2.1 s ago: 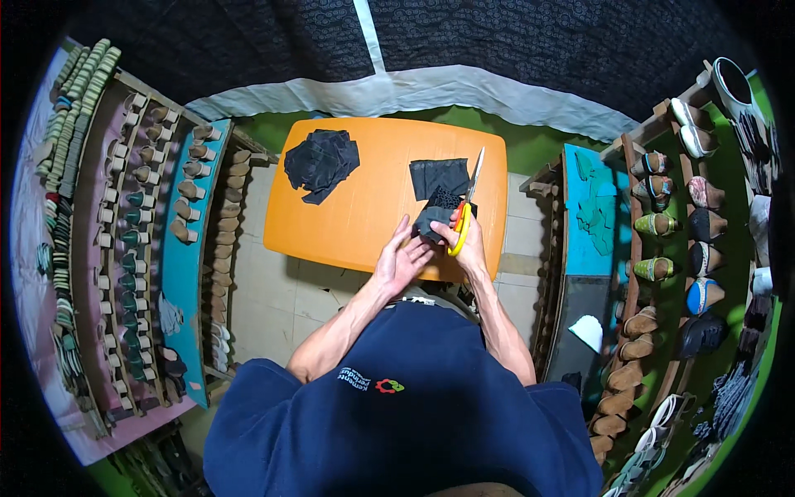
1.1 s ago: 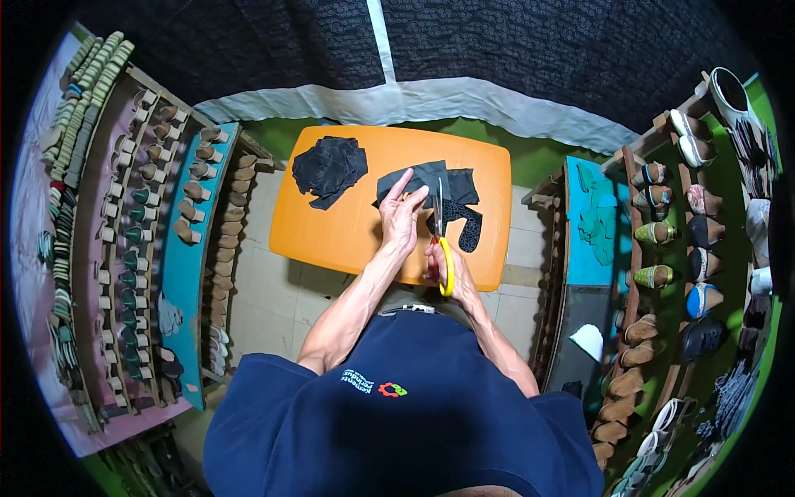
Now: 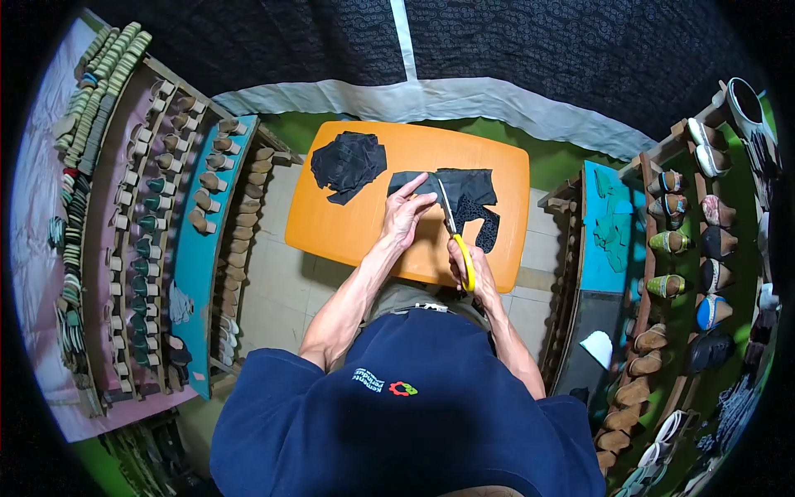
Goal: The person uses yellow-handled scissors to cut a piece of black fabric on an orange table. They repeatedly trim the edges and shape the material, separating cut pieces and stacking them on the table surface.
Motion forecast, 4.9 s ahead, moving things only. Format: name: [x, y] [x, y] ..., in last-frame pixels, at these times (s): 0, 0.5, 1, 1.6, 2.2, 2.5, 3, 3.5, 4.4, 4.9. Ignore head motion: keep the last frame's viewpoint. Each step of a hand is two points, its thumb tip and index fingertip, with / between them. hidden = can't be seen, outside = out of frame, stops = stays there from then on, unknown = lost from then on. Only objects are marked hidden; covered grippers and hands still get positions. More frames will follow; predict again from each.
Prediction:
yellow-handled scissors: [455, 235] [460, 237] [460, 235] [458, 234] [470, 235] [479, 241] [476, 232] [458, 245] [464, 239] [465, 233]
plain black fabric piece: [425, 188] [429, 186] [431, 191] [430, 193] [432, 219] [432, 249] [439, 235] [433, 185] [441, 182] [445, 190]
left hand: [432, 197]/[426, 176] [433, 195]/[430, 174] [445, 205]/[439, 181] [441, 204]/[433, 181] [438, 230]/[440, 205] [441, 251]/[458, 228] [443, 233]/[442, 209] [439, 197]/[435, 163] [448, 195]/[442, 159] [452, 207]/[448, 170]

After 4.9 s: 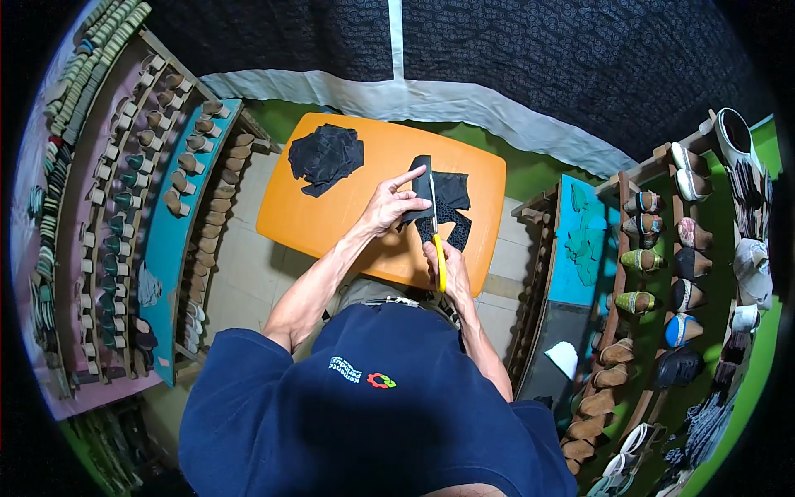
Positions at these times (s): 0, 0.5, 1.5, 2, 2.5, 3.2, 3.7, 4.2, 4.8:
yellow-handled scissors: [436, 235] [436, 233] [437, 231] [437, 227] [440, 225] [439, 224] [412, 228] [399, 247] [469, 248]
plain black fabric piece: [420, 190] [418, 189] [416, 189] [420, 190] [424, 193] [424, 203] [394, 206] [329, 205] [323, 164]
left hand: [425, 207]/[425, 171] [422, 194]/[420, 168] [425, 199]/[425, 177] [426, 200]/[424, 176] [430, 198]/[426, 173] [431, 209]/[427, 184] [401, 214]/[397, 192] [328, 205]/[310, 178] [371, 204]/[371, 184]
right hand: [424, 244]/[429, 258] [424, 243]/[428, 259] [427, 240]/[429, 255] [426, 235]/[431, 255] [429, 236]/[432, 251] [425, 230]/[431, 249] [402, 234]/[413, 255] [390, 253]/[402, 270] [448, 255]/[472, 257]

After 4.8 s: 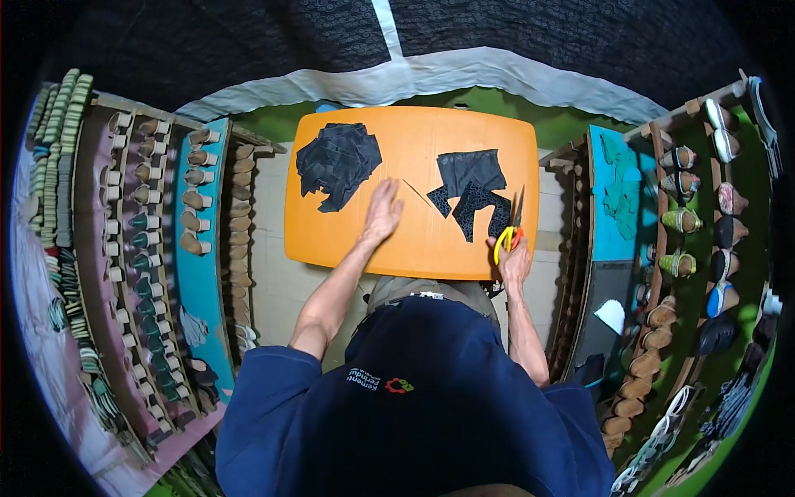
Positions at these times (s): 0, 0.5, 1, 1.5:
curved patterned black fabric piece: [483, 201] [483, 201] [480, 234] [471, 234]
small triangular black fabric scrap: [439, 199] [453, 227] hidden hidden
left hand: [399, 201]/[394, 179] [445, 249]/[444, 231] [484, 249]/[468, 211] [459, 215]/[477, 212]
right hand: [492, 240]/[516, 236] [511, 236]/[524, 228] [478, 251]/[494, 239] [493, 247]/[508, 241]

